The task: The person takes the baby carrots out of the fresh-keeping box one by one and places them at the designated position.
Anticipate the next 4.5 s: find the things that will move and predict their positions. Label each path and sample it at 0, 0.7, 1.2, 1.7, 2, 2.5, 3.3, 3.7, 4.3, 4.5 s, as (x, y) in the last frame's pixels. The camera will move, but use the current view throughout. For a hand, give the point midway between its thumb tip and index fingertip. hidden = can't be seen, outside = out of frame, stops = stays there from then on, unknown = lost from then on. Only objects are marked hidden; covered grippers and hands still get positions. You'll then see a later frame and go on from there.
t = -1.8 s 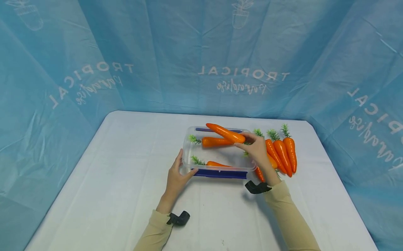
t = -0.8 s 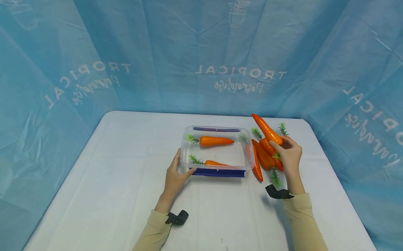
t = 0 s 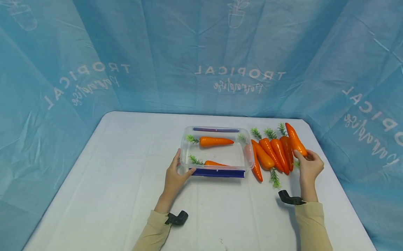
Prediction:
orange carrot with green top: (296, 142) (298, 149) (297, 153) stops
right hand: (295, 149) (297, 156) (295, 159) (297, 159) (299, 153) (284, 143) (252, 136) (237, 136) (219, 144) (217, 148)

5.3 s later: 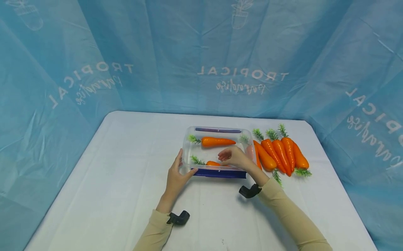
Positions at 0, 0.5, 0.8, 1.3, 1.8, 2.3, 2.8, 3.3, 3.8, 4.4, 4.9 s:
orange carrot with green top: (218, 165) (218, 165) (218, 165) (219, 165) (219, 160) (224, 145) (242, 137) (259, 134) (262, 145) (262, 150) (263, 153)
right hand: (215, 160) (216, 163) (216, 164) (216, 164) (214, 158) (220, 144) (237, 135) (255, 133) (258, 142) (258, 147) (261, 144)

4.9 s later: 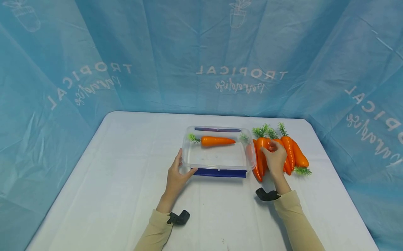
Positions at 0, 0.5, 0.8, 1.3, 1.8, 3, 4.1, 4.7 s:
orange carrot with green top: (216, 141) (216, 141) (216, 141) (216, 141) (216, 141) (215, 148) (221, 138) (258, 130)
right hand: (261, 143) (252, 135) (241, 132) (225, 133) (220, 139) (221, 150) (228, 142) (261, 138)

